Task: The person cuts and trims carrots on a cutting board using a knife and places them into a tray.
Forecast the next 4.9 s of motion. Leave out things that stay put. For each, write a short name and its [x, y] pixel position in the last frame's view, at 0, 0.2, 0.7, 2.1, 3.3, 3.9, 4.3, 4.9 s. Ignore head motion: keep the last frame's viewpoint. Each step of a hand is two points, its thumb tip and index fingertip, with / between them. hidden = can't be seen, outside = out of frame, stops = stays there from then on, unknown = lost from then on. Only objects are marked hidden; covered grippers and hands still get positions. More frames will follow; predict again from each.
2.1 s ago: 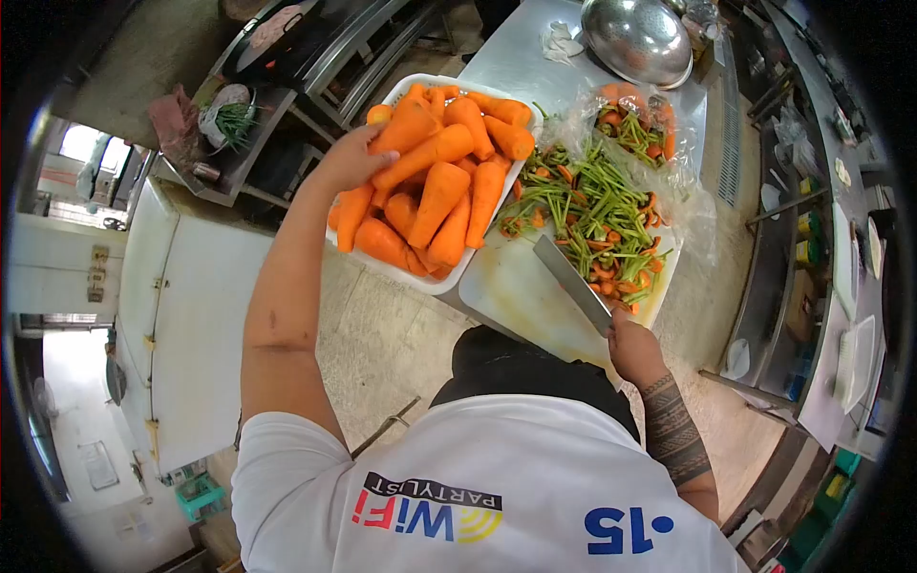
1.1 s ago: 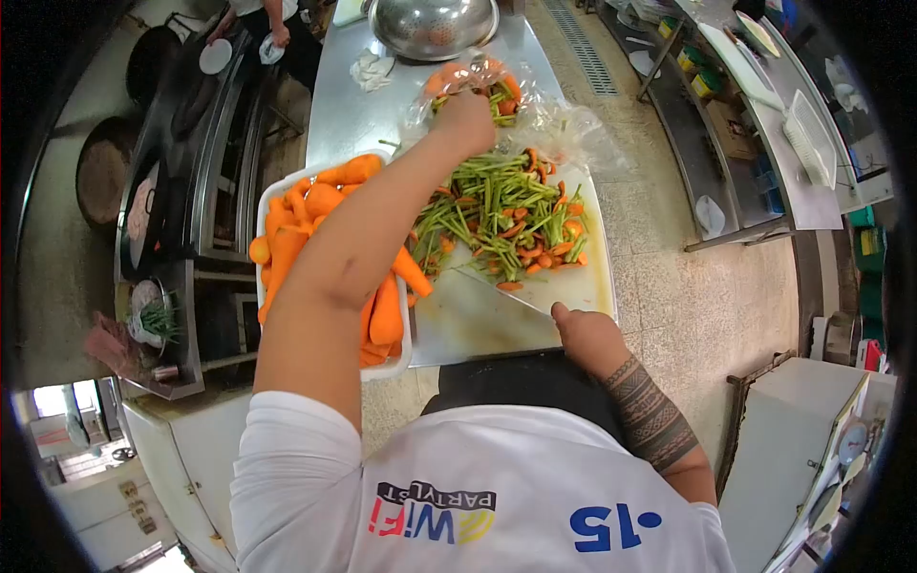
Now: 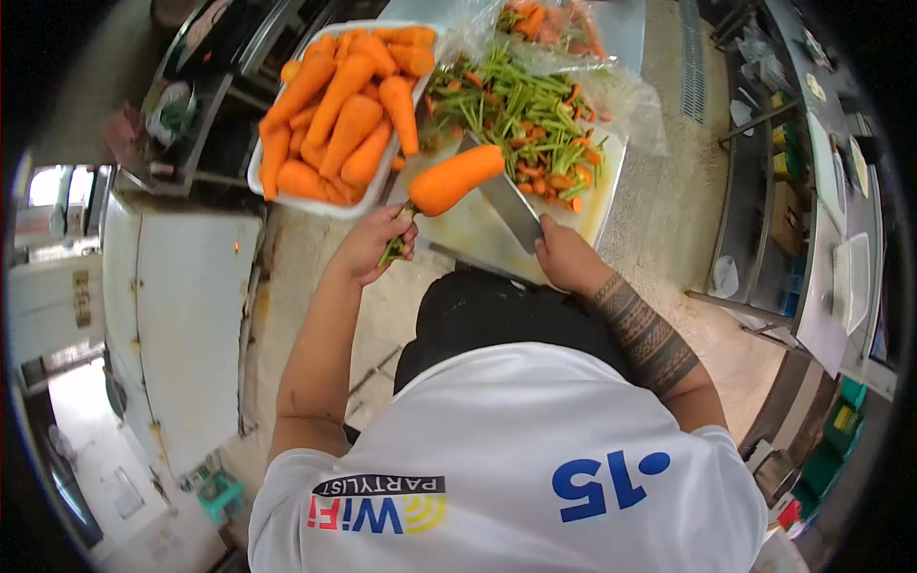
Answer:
steel cleaver knife: [509, 203] [501, 194] [487, 209] [529, 202] [478, 204] [498, 196] [494, 195] [486, 189]
thick stubby carrot: [454, 179] [458, 235] [461, 240] [452, 228] [458, 254] [289, 128] [294, 137] [291, 152]
slim tapered carrot: [400, 112] [400, 112] [400, 112] [400, 112] [400, 112] [400, 112] [400, 112] [407, 131]
left hand: [408, 213]/[411, 223] [424, 269]/[427, 278] [433, 279]/[436, 286] [456, 253]/[432, 211] [459, 272]/[442, 233] [309, 144]/[269, 115] [313, 143]/[265, 121] [416, 102]/[389, 72]
right hand: [539, 243]/[546, 232] [540, 244]/[545, 234] [532, 256]/[534, 245] [569, 257]/[576, 249] [530, 243]/[533, 230] [544, 238]/[550, 228] [539, 237]/[545, 228] [532, 232]/[538, 228]

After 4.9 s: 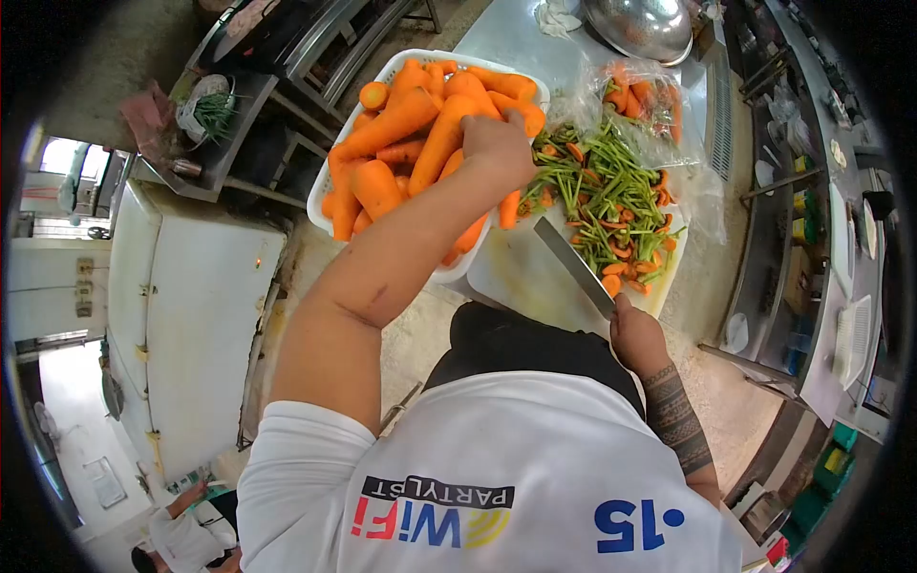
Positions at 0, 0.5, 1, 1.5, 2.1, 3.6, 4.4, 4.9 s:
steel cleaver knife: [577, 268] [576, 269] [573, 265] [575, 268] [580, 264] [569, 281] [600, 278] [575, 302]
slim tapered carrot: [510, 196] [408, 15] [384, 93] hidden hidden hidden hidden hidden
left hand: [529, 169]/[501, 127] [412, 0]/outside [405, 67]/[397, 63] [519, 35]/[514, 24] [625, 107]/[618, 86] [532, 335]/[528, 326] [546, 314]/[537, 282] [539, 326]/[525, 301]
right hand: [616, 316]/[621, 312] [615, 316]/[621, 313] [609, 315]/[615, 310] [612, 314]/[616, 314] [617, 321]/[618, 315] [604, 320]/[609, 310] [625, 329]/[631, 319] [622, 346]/[623, 337]

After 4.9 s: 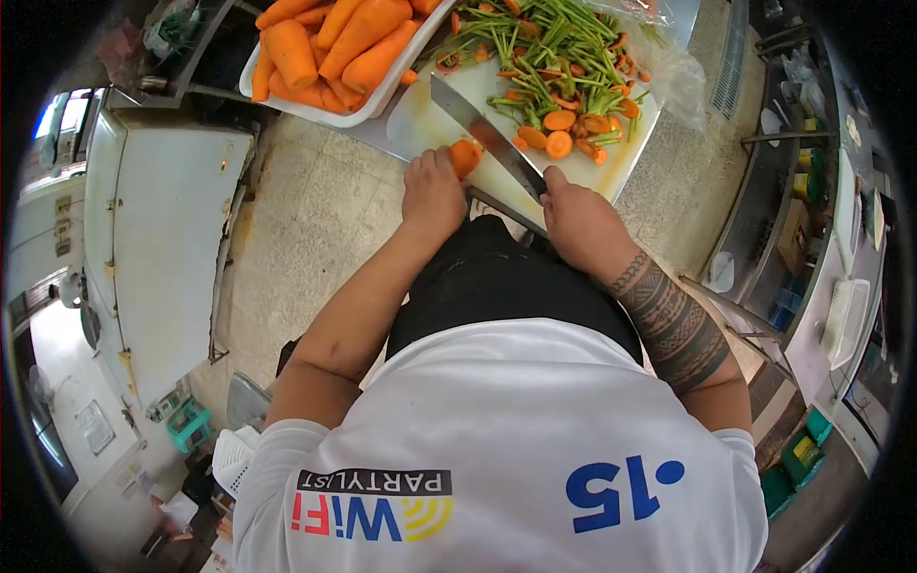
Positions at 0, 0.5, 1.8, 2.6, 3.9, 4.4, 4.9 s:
steel cleaver knife: [490, 139] [461, 136] [518, 116] [517, 115] [329, 302] [313, 361] [318, 355]
small slender carrot: [457, 160] [458, 162] outside outside outside stops
left hand: [462, 182]/[444, 152] [464, 184]/[446, 150] outside outside [339, 343]/[341, 336] [339, 375]/[343, 369] [344, 377]/[351, 372]
right hand: [553, 200]/[556, 190] [519, 192]/[521, 181] [556, 175]/[568, 169] [554, 170]/[567, 162] [409, 313]/[396, 294] [377, 365]/[368, 352] [385, 358]/[378, 346]

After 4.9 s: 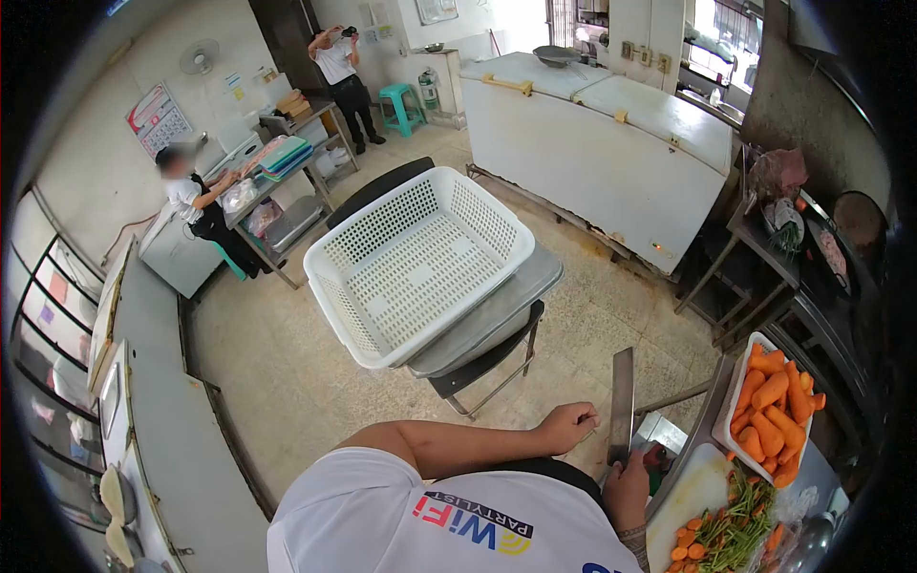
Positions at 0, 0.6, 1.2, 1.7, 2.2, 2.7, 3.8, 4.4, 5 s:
steel cleaver knife: [622, 405] [612, 413] [618, 422] [618, 426] [614, 426] [617, 425] [612, 423] stops
left hand: [597, 421]/[593, 424] [594, 434]/[592, 434] [601, 443]/[599, 444] stops
right hand: [618, 464]/[627, 460] [613, 471]/[622, 464] [618, 481]/[627, 472] [619, 484]/[627, 477] [616, 484]/[625, 479] stops

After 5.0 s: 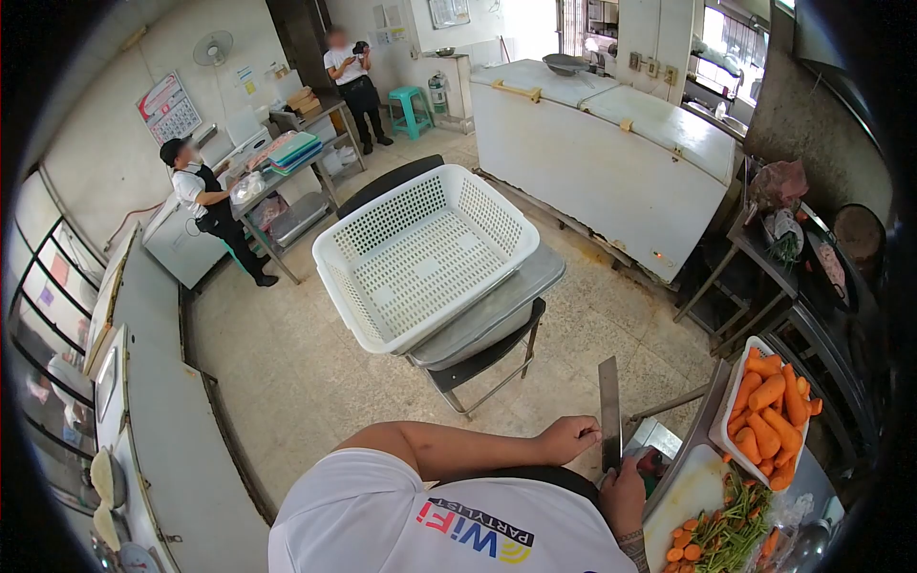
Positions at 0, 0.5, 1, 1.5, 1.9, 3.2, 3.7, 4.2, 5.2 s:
steel cleaver knife: [609, 414] [611, 414] [611, 414] [604, 407] [588, 391] [572, 385] [572, 383] [577, 383] [662, 438]
right hand: [612, 471]/[621, 466] [613, 470]/[622, 465] [614, 470]/[622, 467] [605, 466]/[615, 459] [592, 450]/[602, 442] [567, 441]/[581, 433] [566, 438]/[582, 432] [575, 440]/[585, 433] [650, 491]/[660, 483]

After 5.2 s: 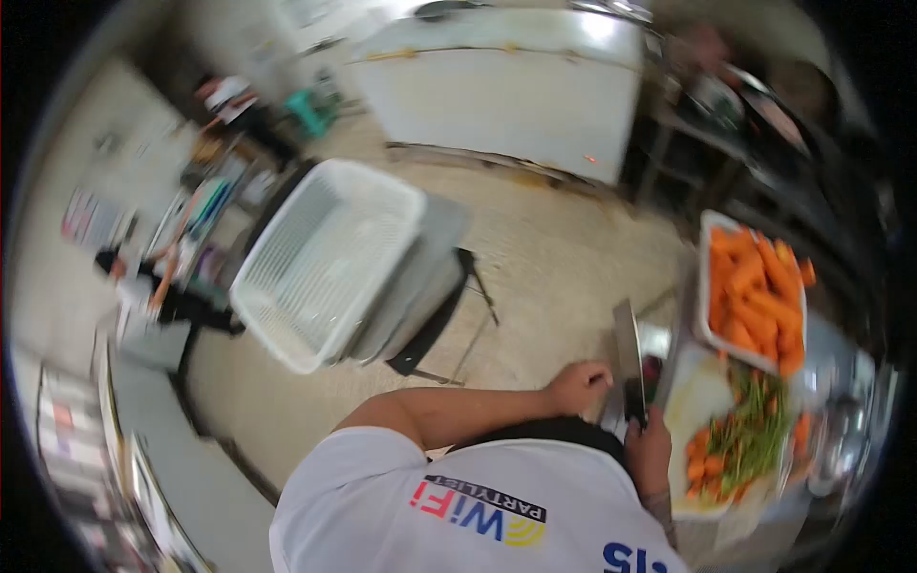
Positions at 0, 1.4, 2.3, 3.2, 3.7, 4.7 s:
steel cleaver knife: [629, 361] [711, 421] [714, 414] [720, 421] [722, 432] [716, 442]
carrot with short stem: hidden [793, 432] [790, 430] [823, 417] [703, 397] [698, 400]
left hand: [607, 381]/[606, 382] [792, 438]/[795, 433] [796, 418]/[800, 412] [827, 395]/[822, 399] [687, 378]/[691, 380] [688, 376]/[695, 377]
right hand: [633, 422]/[642, 410] [689, 470]/[691, 461] [690, 461]/[693, 453] [698, 467]/[702, 461] [693, 470]/[701, 467] [686, 479]/[694, 478]

